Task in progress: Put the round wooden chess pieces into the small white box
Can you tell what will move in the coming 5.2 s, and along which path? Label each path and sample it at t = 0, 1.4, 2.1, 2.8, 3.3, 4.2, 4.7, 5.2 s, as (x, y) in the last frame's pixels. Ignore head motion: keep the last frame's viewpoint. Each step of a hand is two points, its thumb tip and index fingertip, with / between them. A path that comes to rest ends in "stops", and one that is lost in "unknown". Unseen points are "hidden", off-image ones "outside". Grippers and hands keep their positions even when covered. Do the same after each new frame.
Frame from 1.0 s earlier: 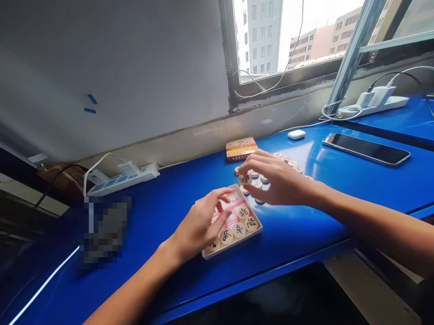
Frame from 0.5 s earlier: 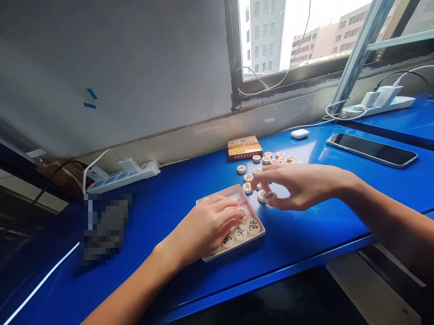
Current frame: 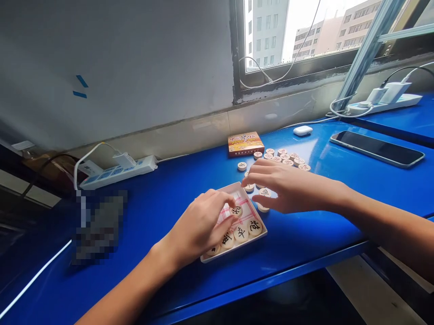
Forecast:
round wooden chess piece, black character: (236, 210) (255, 161) hidden hidden hidden hidden hidden hidden
round wooden chess piece, black 卒: (241, 233) (241, 233) (241, 233) (239, 232) (237, 225) (234, 202) (261, 166) hidden
left hand: (234, 215)/(235, 209) (231, 206)/(234, 201) (255, 245)/(259, 215) (248, 238)/(248, 227) (242, 236)/(237, 222) (234, 214)/(228, 193) (226, 223)/(223, 209) (207, 211)/(208, 208)
right hand: (256, 199)/(245, 192) (252, 164)/(248, 163) (258, 167)/(255, 169) (253, 174)/(256, 177) (253, 174)/(253, 176) (240, 205)/(234, 196) (257, 168)/(261, 167) (254, 173)/(245, 168)

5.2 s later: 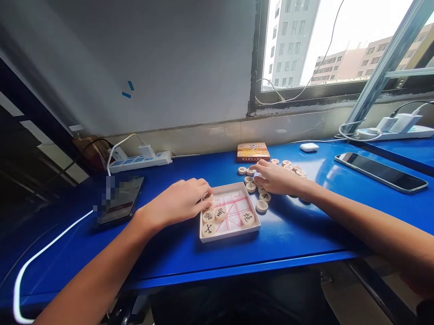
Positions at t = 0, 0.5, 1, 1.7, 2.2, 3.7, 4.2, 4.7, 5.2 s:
round wooden chess piece, black 炮: (248, 218) (248, 218) (248, 218) (248, 218) (248, 218) (242, 225) (241, 225) (246, 225) (243, 214)
round wooden chess piece, black character: hidden hidden hidden (229, 188) (248, 168) (242, 183) stops
left hand: (210, 201)/(211, 200) (211, 197)/(207, 198) (219, 200)/(217, 199) (232, 193)/(228, 187) (242, 212)/(245, 201) (240, 224)/(245, 219) (235, 229)/(236, 231) (244, 224)/(256, 228) (239, 217)/(247, 217)
right hand: (256, 177)/(250, 172) (253, 180)/(241, 173) (251, 180)/(244, 179) (246, 180)/(240, 172) (250, 171)/(247, 170) (248, 184)/(241, 183) stops

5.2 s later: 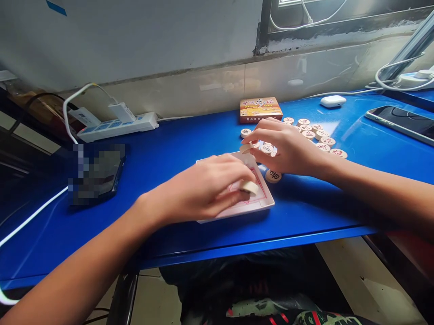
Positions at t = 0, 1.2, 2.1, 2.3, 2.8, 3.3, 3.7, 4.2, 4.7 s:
round wooden chess piece, black 炮: (250, 188) (224, 145) (268, 124) (266, 124) (265, 134) hidden hidden hidden hidden
round wooden chess piece, black character: (245, 148) (248, 138) (254, 143) (254, 143) (254, 143) hidden hidden hidden hidden
round wooden chess piece, black character: hidden (203, 180) (235, 156) (235, 161) (243, 165) (235, 166) (237, 163) (244, 125) hidden
left hand: (246, 192)/(255, 191) (224, 151)/(225, 139) (232, 159)/(236, 145) (232, 160)/(236, 148) (237, 171)/(247, 157) (240, 159)/(234, 126) (243, 158)/(235, 131) (241, 174)/(252, 162) (233, 186)/(241, 171)
right hand: (251, 151)/(244, 148) (255, 142)/(248, 143) (269, 130)/(268, 129) (267, 125)/(268, 124) (268, 137)/(263, 137) (246, 159)/(238, 150) (238, 165)/(236, 158) (244, 133)/(245, 129) (246, 142)/(244, 148)

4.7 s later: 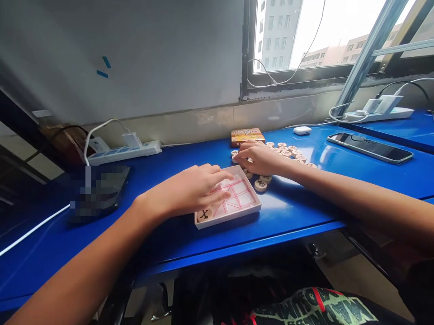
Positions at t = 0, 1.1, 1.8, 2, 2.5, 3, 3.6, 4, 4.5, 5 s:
round wooden chess piece, black 砲: hidden (227, 176) (244, 168) hidden hidden hidden hidden hidden hidden hidden
round wooden chess piece, black character: hidden hidden hidden hidden (202, 189) (204, 188) (228, 178) (232, 163) (235, 159) hidden
round wooden chess piece, black character: (203, 203) (203, 203) (203, 203) (203, 203) (203, 203) (203, 203) (203, 203) (203, 203) (205, 202) (208, 194)
left hand: (228, 194)/(235, 183) (232, 176)/(227, 145) (224, 200)/(232, 192) (226, 198)/(228, 193) (208, 195)/(209, 191) (208, 188)/(210, 187) (229, 179)/(226, 154) (205, 202)/(211, 189) (208, 201)/(213, 192) (213, 199)/(218, 195)
right hand: (238, 160)/(237, 167) (233, 180)/(231, 178) (245, 168)/(241, 171) (247, 163)/(242, 165) (245, 164)/(245, 172) (240, 163)/(236, 165) (227, 185)/(225, 179) (235, 164)/(232, 162) (237, 159)/(236, 158) (240, 161)/(236, 168)

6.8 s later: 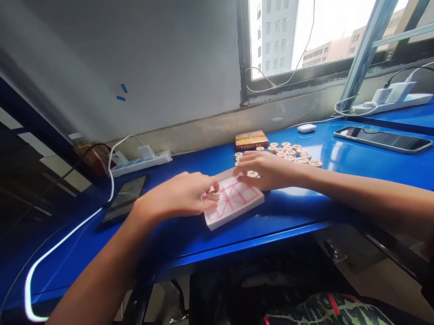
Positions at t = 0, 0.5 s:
round wooden chess piece, black 士: (214, 195) (230, 177)
left hand: (216, 201)/(217, 198) (230, 183)/(229, 162)
right hand: (241, 178)/(237, 181) (233, 186)/(230, 183)

